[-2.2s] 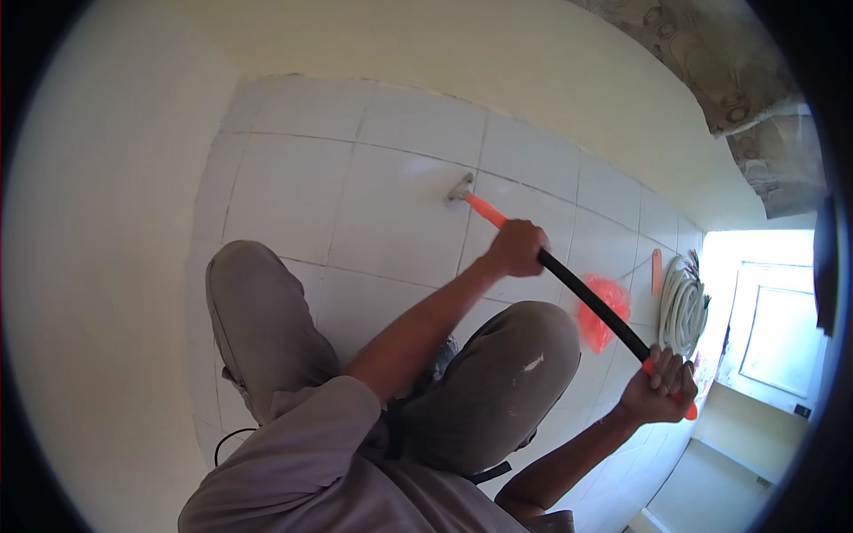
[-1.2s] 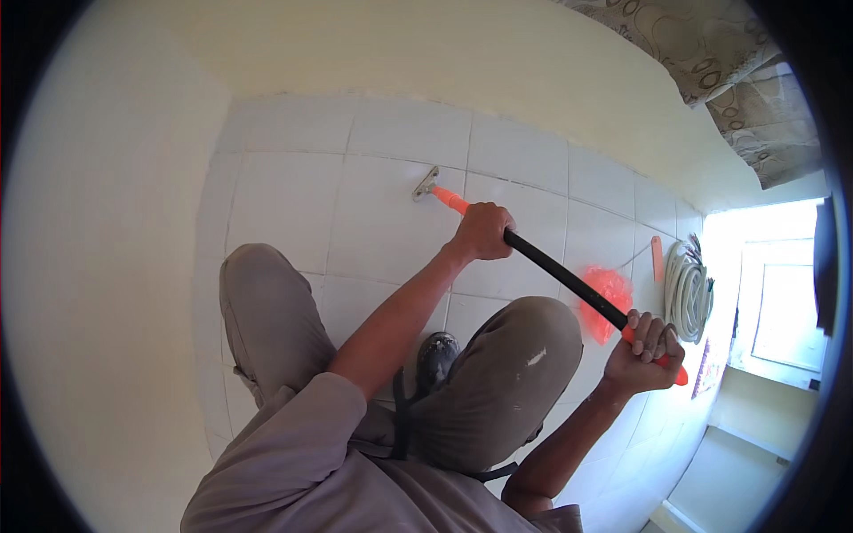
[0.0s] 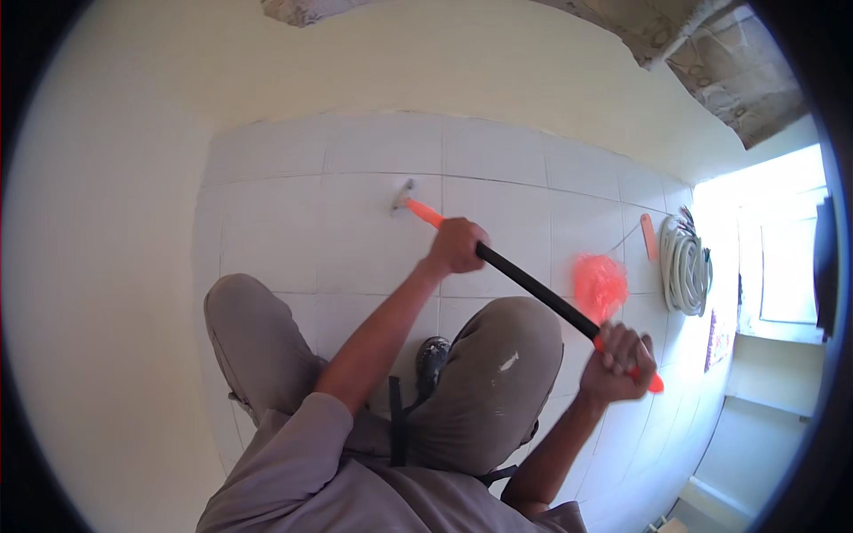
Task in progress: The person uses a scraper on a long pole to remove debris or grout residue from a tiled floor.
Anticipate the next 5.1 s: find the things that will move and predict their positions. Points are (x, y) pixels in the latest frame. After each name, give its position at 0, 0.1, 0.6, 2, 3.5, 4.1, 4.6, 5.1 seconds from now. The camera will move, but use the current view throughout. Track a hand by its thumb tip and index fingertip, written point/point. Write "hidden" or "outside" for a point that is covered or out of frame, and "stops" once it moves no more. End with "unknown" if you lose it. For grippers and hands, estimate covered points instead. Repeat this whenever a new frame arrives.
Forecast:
orange and black long-handled floor scraper: (522, 278) (554, 305) (594, 293) (564, 296) (499, 233) (383, 234) (294, 234) (297, 208)
left hand: (476, 251)/(475, 251) (513, 274)/(513, 273) (549, 269)/(549, 267) (519, 262)/(522, 260) (461, 196)/(455, 194) (377, 187)/(353, 185) (335, 203)/(318, 188) (332, 178)/(320, 167)
right hand: (644, 346)/(633, 365) (662, 390)/(650, 406) (693, 369)/(683, 390) (674, 376)/(663, 394) (582, 354)/(571, 336) (312, 356)/(299, 285) (256, 289)/(282, 269) (247, 245)/(263, 230)

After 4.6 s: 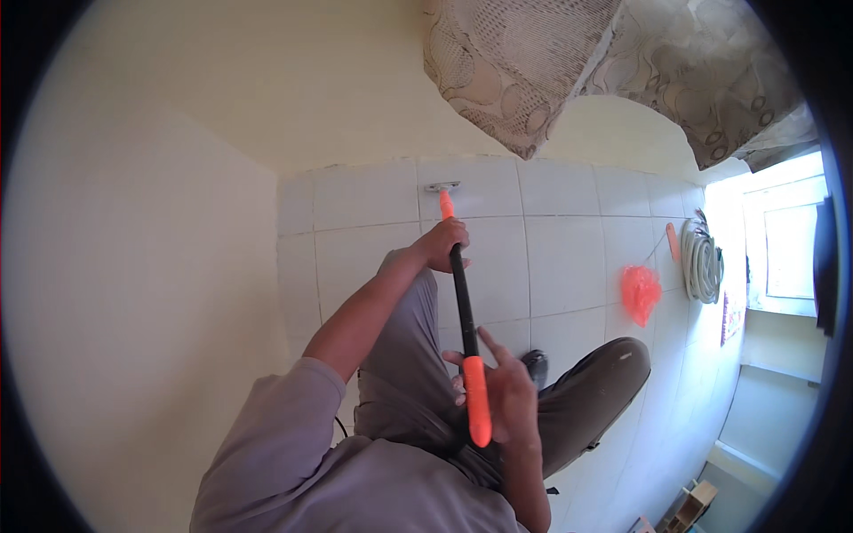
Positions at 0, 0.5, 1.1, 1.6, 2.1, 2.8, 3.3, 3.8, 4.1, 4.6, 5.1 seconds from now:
orange and black long-handled floor scraper: (462, 296) (461, 274) (449, 267) (438, 263) (450, 263) (466, 274) (463, 281) (472, 282) (471, 276) (501, 275) (522, 292)
left hand: (466, 257)/(451, 245) (459, 233)/(449, 224) (454, 228)/(443, 217) (448, 227)/(437, 215) (459, 227)/(448, 216) (467, 229)/(458, 217) (469, 234)/(459, 222) (474, 228)/(462, 215) (474, 230)/(464, 217) (498, 237)/(490, 227) (514, 245)/(509, 236)
right hand: (493, 357)/(481, 332) (475, 325)/(462, 305) (455, 306)/(449, 288) (434, 308)/(435, 291) (455, 308)/(456, 291) (476, 322)/(470, 303) (471, 331)/(471, 311) (480, 333)/(476, 310) (481, 328)/(478, 306) (521, 334)/(512, 314) (535, 348)/(527, 326)

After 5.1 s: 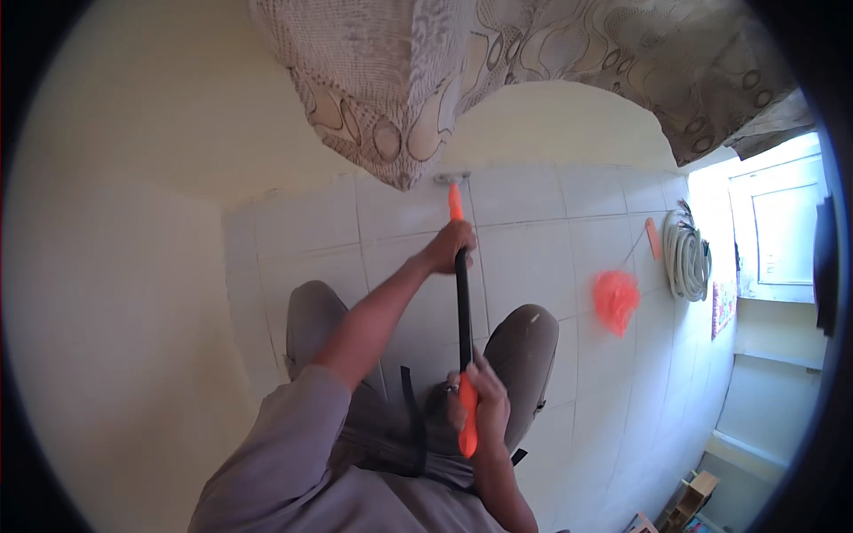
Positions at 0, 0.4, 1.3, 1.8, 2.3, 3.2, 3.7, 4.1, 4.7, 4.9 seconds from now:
orange and black long-handled floor scraper: (464, 304) (435, 327) (280, 388) (247, 436) (253, 429) (285, 456) (300, 440) (319, 315) (447, 340) (456, 349)
left hand: (459, 254)/(452, 246) (424, 281)/(419, 274) (296, 518)/(284, 511) outside outside outside (361, 528)/outside outside/(323, 521) (406, 342)/(398, 342) (426, 322)/(405, 332)
right hand: (469, 363)/(466, 339) (448, 396)/(442, 367) (274, 307)/(279, 309) (245, 336)/(249, 342) (251, 333)/(254, 342) (257, 376)/(270, 364) (260, 357)/(269, 352) (263, 302)/(269, 306) (524, 354)/(485, 359) (661, 339)/(634, 369)

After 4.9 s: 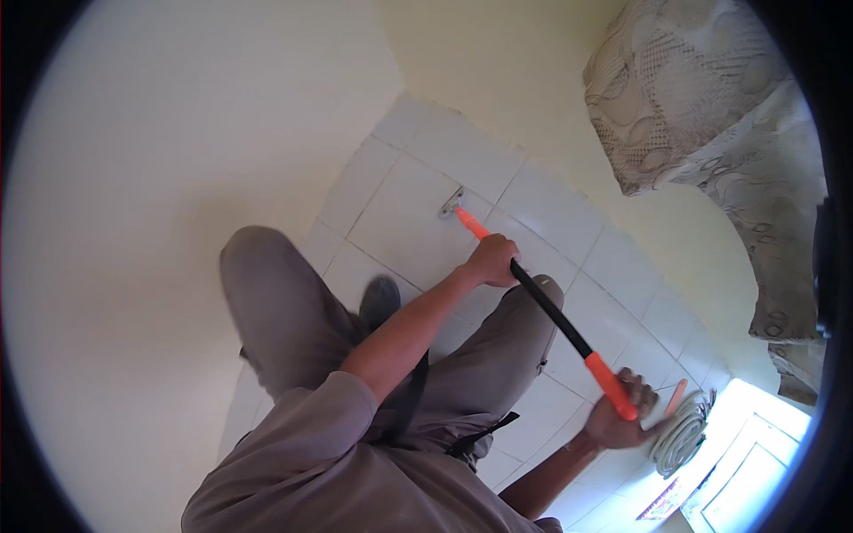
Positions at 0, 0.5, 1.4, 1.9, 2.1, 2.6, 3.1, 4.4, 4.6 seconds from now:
orange and black long-handled floor scraper: (538, 294) (530, 255) (491, 226) (479, 221) (482, 222) (516, 230) (502, 217) (506, 219) (533, 233)
left hand: (522, 273)/(502, 265) (495, 235)/(485, 230) (458, 214)/(455, 207) (455, 212)/(450, 206) (451, 210)/(449, 205) (480, 216)/(478, 211) (469, 205)/(469, 199) (478, 205)/(476, 201) (502, 217)/(500, 210)
right hand: (669, 410)/(641, 410) (673, 326)/(656, 320) (617, 273)/(617, 248) (617, 265)/(619, 242) (615, 271)/(607, 258) (655, 292)/(640, 324) (634, 264)/(636, 243) (654, 281)/(633, 304) (670, 302)/(654, 318)

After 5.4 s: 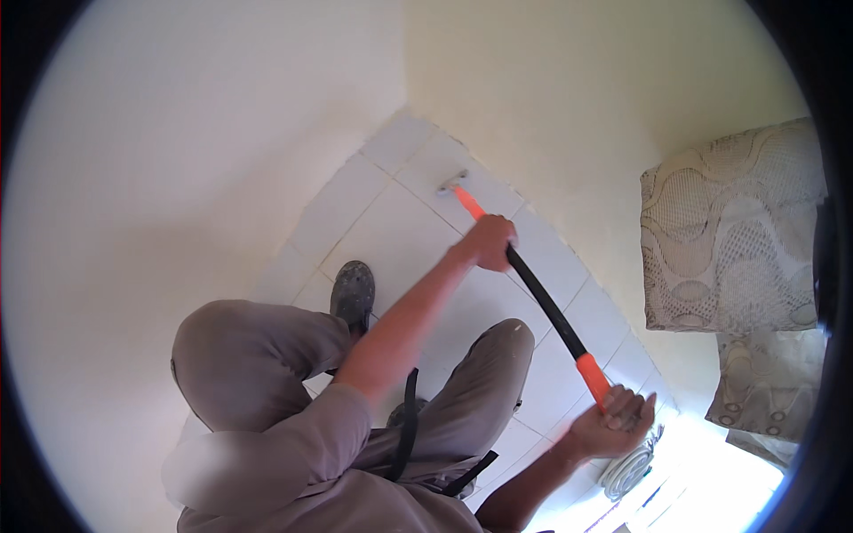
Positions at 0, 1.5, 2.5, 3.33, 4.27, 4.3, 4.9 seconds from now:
orange and black long-handled floor scraper: (537, 290) (549, 273) (532, 274) (515, 263) (504, 265) (503, 265) (480, 268)
left hand: (503, 257)/(501, 249) (513, 244)/(514, 237) (494, 240)/(496, 233) (480, 227)/(477, 220) (467, 226)/(465, 222) (469, 230)/(466, 226) (444, 238)/(440, 230)
right hand: (646, 405)/(640, 395) (656, 379)/(649, 372) (636, 380)/(626, 382) (612, 368)/(601, 371) (599, 354)/(599, 347) (604, 359)/(600, 355) (608, 363)/(599, 353)

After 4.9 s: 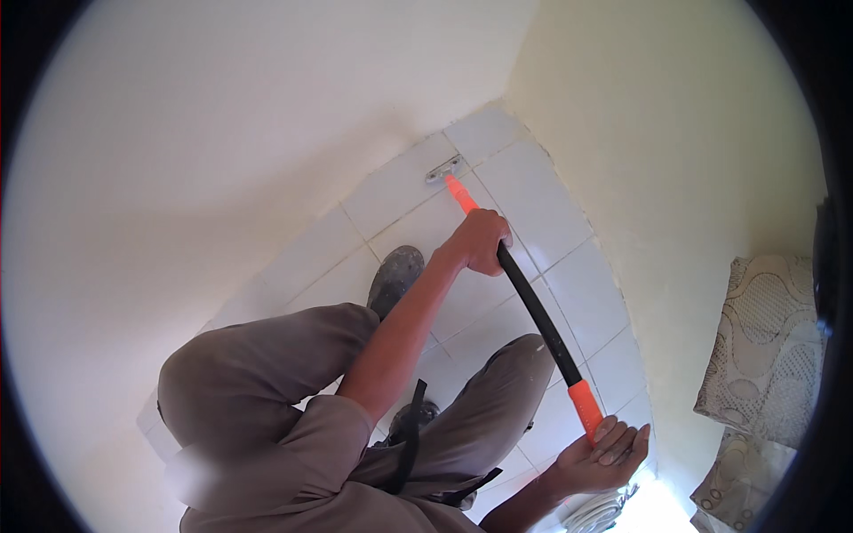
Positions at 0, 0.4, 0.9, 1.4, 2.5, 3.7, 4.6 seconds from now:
orange and black long-handled floor scraper: (532, 302) (537, 298) (529, 277) (520, 280) (591, 252) (501, 262) (368, 212)
left hand: (492, 255)/(491, 245) (496, 254)/(497, 244) (485, 235)/(487, 226) (482, 236)/(485, 227) (541, 203)/(544, 196) (470, 236)/(456, 225) (212, 252)/(235, 284)
right hand: (639, 435)/(634, 424) (649, 426)/(651, 409) (635, 398)/(649, 380) (624, 403)/(630, 386) (692, 354)/(683, 352) (520, 284)/(538, 243) (453, 168)/(461, 177)

